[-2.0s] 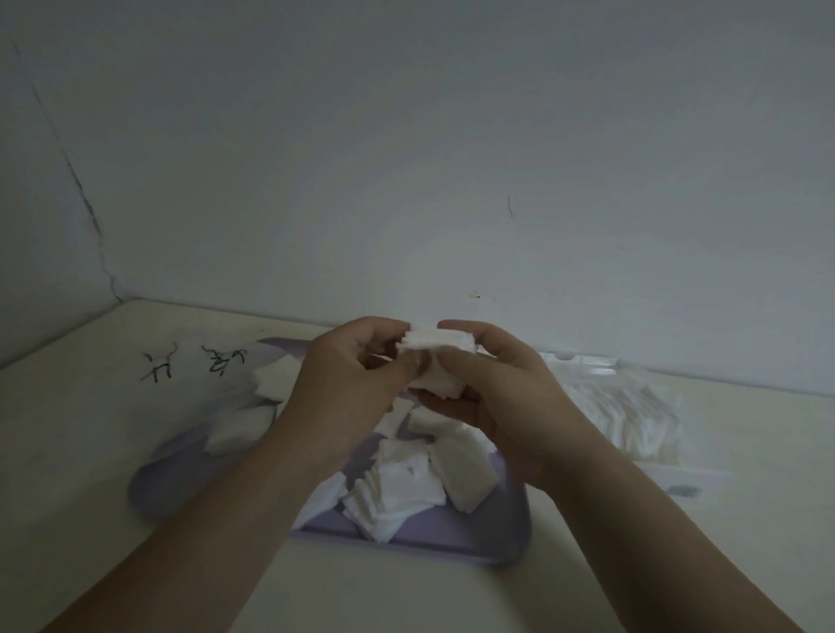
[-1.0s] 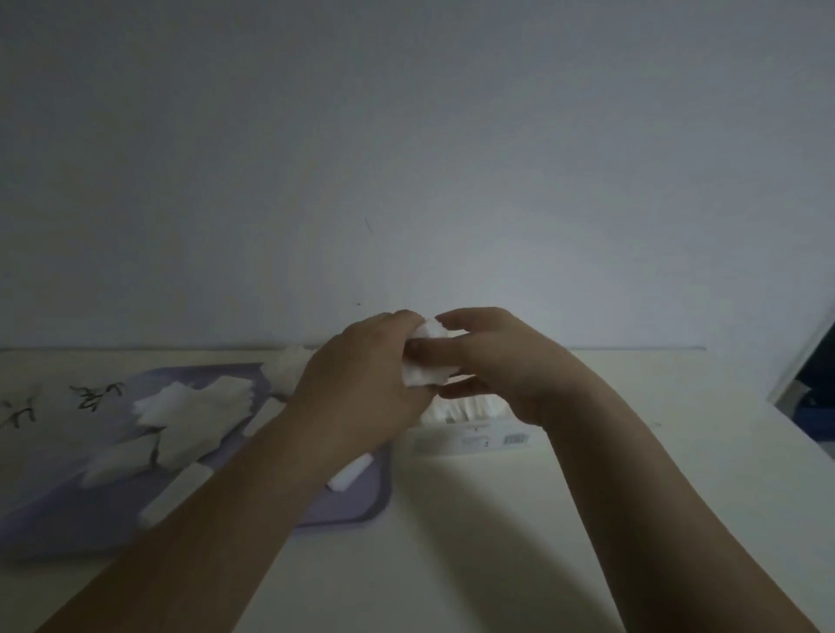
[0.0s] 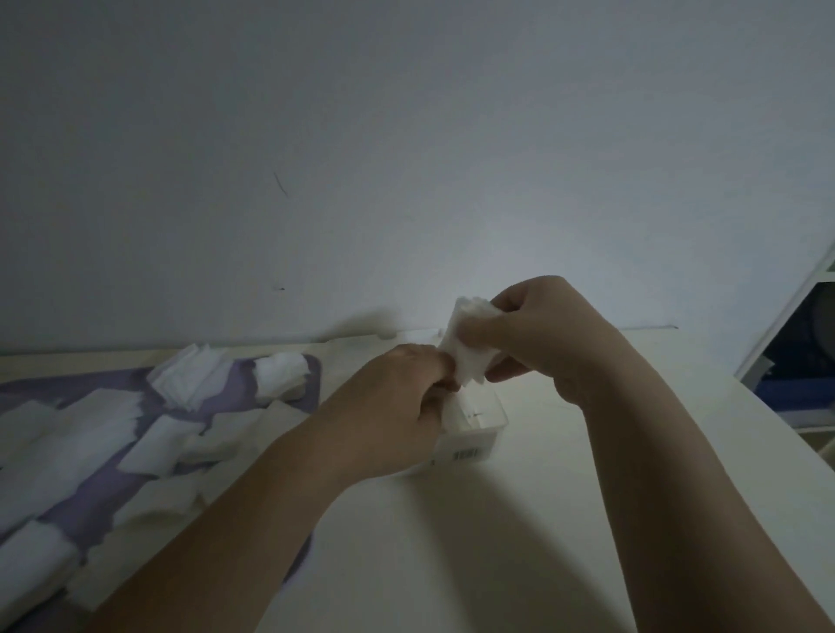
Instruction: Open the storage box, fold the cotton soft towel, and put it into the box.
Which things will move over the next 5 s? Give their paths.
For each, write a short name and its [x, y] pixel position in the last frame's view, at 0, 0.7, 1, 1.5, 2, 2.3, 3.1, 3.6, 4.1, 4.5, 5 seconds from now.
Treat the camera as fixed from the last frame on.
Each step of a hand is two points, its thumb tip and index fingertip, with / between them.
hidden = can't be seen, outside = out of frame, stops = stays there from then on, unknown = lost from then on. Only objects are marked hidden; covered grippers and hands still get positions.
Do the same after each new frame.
stack of white cotton pads: [470, 339] [442, 394] [417, 399] hidden hidden hidden hidden hidden hidden hidden hidden
stack of white cotton pads: [250, 503] [250, 503] [250, 503] [250, 503] [250, 503] [250, 503] [208, 511] [191, 418] [143, 447] [193, 440] [218, 427]
left hand: [440, 391]/[457, 398] [408, 399]/[427, 412] [378, 402]/[365, 383] [359, 410]/[384, 413] [244, 382]/[276, 379] [133, 502]/[135, 517] [110, 455]/[102, 487] [74, 445]/[82, 434] [109, 462]/[112, 460] [140, 506]/[121, 493] [93, 459]/[72, 472]
right hand: [469, 329]/[481, 346] [451, 409]/[452, 380] [443, 412]/[445, 369] [410, 410]/[447, 422] [314, 379]/[327, 389] [205, 505]/[222, 472] [214, 490]/[216, 476] [218, 406]/[198, 398] [164, 439]/[117, 451] [199, 437]/[198, 428] [222, 431]/[218, 418]

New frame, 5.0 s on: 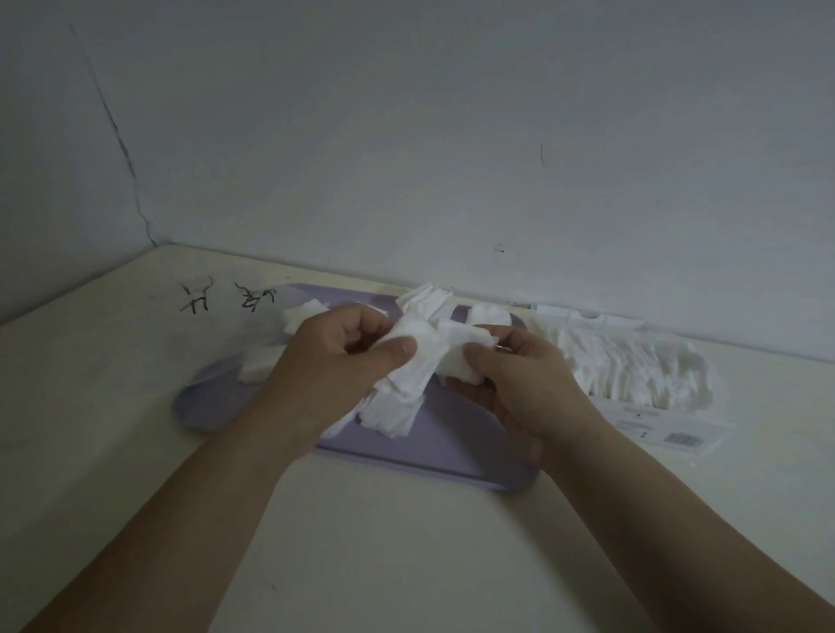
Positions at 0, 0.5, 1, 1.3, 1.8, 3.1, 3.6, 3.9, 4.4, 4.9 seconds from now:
stack of white cotton pads: [465, 351] [428, 363] [436, 351] [439, 356] [442, 354] [451, 327] [612, 359] [585, 362] [582, 382] [568, 365]
left hand: [404, 346]/[395, 350] [420, 362]/[410, 339] [399, 341]/[402, 323] [409, 349]/[417, 334] [417, 349]/[425, 348] [438, 334]/[464, 316] [573, 367]/[570, 356] [580, 382]/[570, 373] [555, 380]/[558, 368] [535, 372]/[548, 335]
right hand: [468, 355]/[462, 344] [445, 363]/[422, 348] [449, 344]/[437, 331] [436, 350]/[436, 322] [421, 372]/[440, 316] [445, 331]/[442, 338] [613, 364]/[643, 375] [583, 375]/[608, 357] [571, 364]/[604, 392] [591, 352]/[608, 387]

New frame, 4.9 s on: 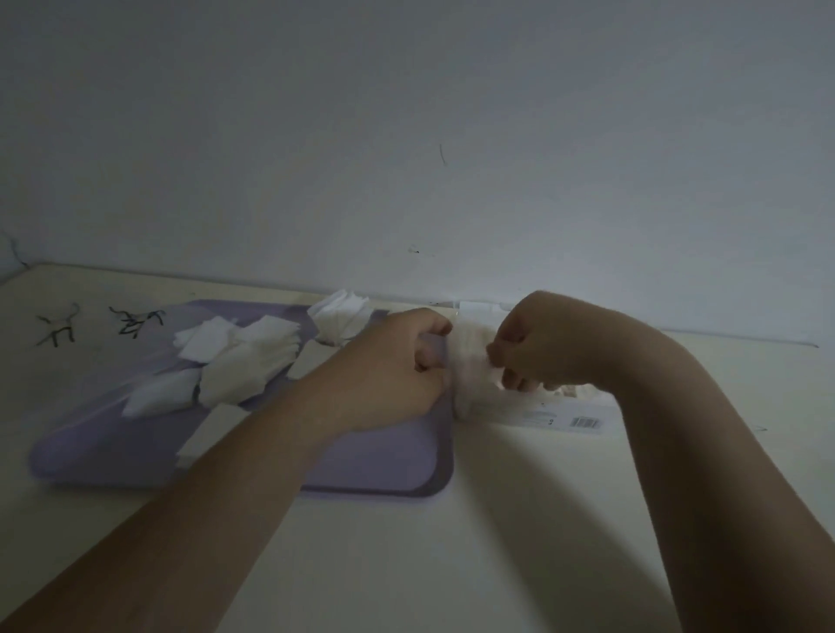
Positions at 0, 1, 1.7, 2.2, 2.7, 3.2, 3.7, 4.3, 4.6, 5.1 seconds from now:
stack of white cotton pads: hidden [331, 449] [351, 373] [311, 399] [296, 391] [287, 390] [326, 365] [333, 375] [335, 376] [294, 381]
small bundle of white cotton pads: [211, 433] [265, 423] [262, 370] [299, 401] hidden hidden hidden hidden hidden hidden
small bundle of white cotton pads: [237, 373] [237, 373] [237, 373] [237, 373] [237, 373] [237, 373] [245, 365] [280, 420] [271, 379] [303, 376]
left hand: [443, 375]/[454, 336] [293, 423]/[253, 424] [294, 381]/[287, 360] [303, 405]/[298, 348] [335, 426]/[317, 346] [327, 405]/[316, 375] [241, 401]/[230, 362] [286, 420]/[274, 389] [265, 360]/[267, 370] [278, 376]/[277, 359]
right hand: [496, 350]/[514, 383] [301, 432]/[328, 411] [374, 375]/[354, 345] [348, 384]/[314, 360] [316, 379]/[323, 340] [293, 378]/[295, 396] [334, 352]/[330, 362] [336, 362]/[333, 375] [334, 366]/[330, 377] [322, 365]/[302, 379]

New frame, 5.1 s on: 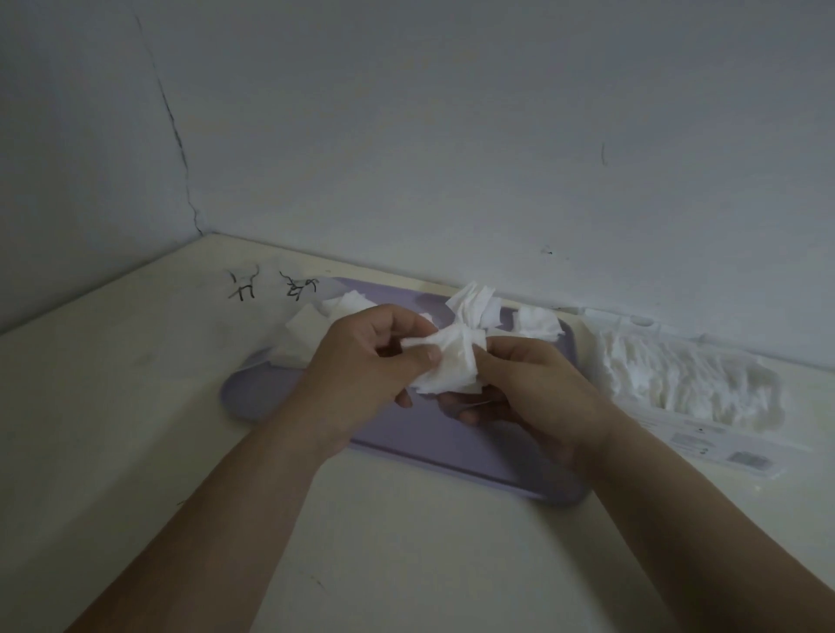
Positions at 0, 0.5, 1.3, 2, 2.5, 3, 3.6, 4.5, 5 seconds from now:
stack of white cotton pads: [451, 362] [447, 349] [451, 364] [461, 360] [465, 355] [445, 352] [446, 356] [465, 355] [486, 358]
small bundle of white cotton pads: [292, 347] [292, 347] [350, 359] [400, 370] [399, 365] [435, 353] hidden hidden hidden
left hand: [429, 354]/[431, 339] [421, 330]/[432, 319] [381, 326]/[378, 326] [395, 367]/[409, 356] [400, 355]/[392, 356] [430, 338]/[432, 331] [435, 337]/[435, 334] [451, 341]/[437, 346] [479, 348]/[464, 335]
right hand: [467, 351]/[444, 362] [472, 336]/[438, 356] [447, 357]/[441, 368] [458, 354]/[450, 357] [462, 352]/[457, 350] [451, 356]/[431, 355] [448, 377]/[430, 357] [485, 311]/[435, 335] [476, 324]/[457, 346]

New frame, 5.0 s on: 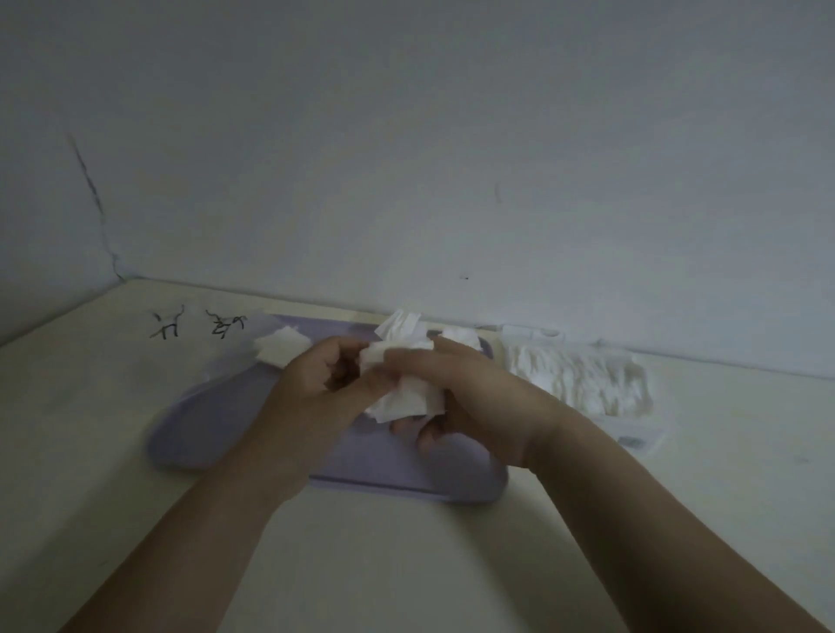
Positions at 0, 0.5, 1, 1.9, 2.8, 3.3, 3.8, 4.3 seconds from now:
stack of white cotton pads: [402, 381] [597, 369] [556, 378] hidden hidden hidden hidden hidden
small bundle of white cotton pads: [282, 346] [282, 346] [282, 346] [282, 346] [312, 352] [364, 379] [374, 351] hidden
stack of white cotton pads: [402, 326] [402, 326] [402, 326] [402, 326] [379, 345] [383, 381] [380, 352] [384, 349]
left hand: [397, 372]/[386, 361] [519, 371]/[513, 363] [541, 391]/[529, 372] [461, 380]/[467, 366] [303, 370]/[306, 367] [366, 399]/[377, 372] [361, 357]/[370, 347] [367, 354]/[362, 342]
right hand: [388, 352]/[374, 373] [598, 379]/[631, 385] [573, 407]/[586, 384] [509, 343]/[534, 350] [356, 350]/[373, 335] [385, 390]/[376, 380] [391, 355]/[406, 378] [395, 344]/[399, 357]

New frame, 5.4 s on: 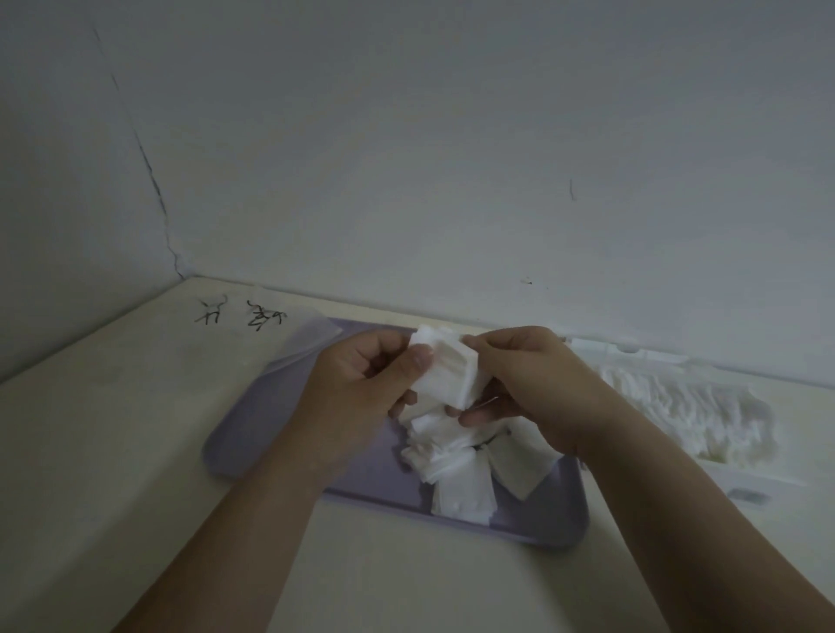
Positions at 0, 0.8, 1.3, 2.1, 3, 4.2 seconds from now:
stack of white cotton pads: [446, 367] [464, 366] [451, 375] [464, 361] [472, 364] [438, 378]
left hand: [419, 356]/[423, 358] [425, 409]/[405, 402] [431, 376]/[436, 366] [440, 432]/[412, 427] [456, 423]/[413, 429] [430, 377]/[414, 354]
right hand: [466, 343]/[446, 366] [470, 364]/[462, 375] [464, 377]/[448, 376] [468, 352]/[470, 366] [470, 350]/[472, 366] [440, 360]/[430, 376]

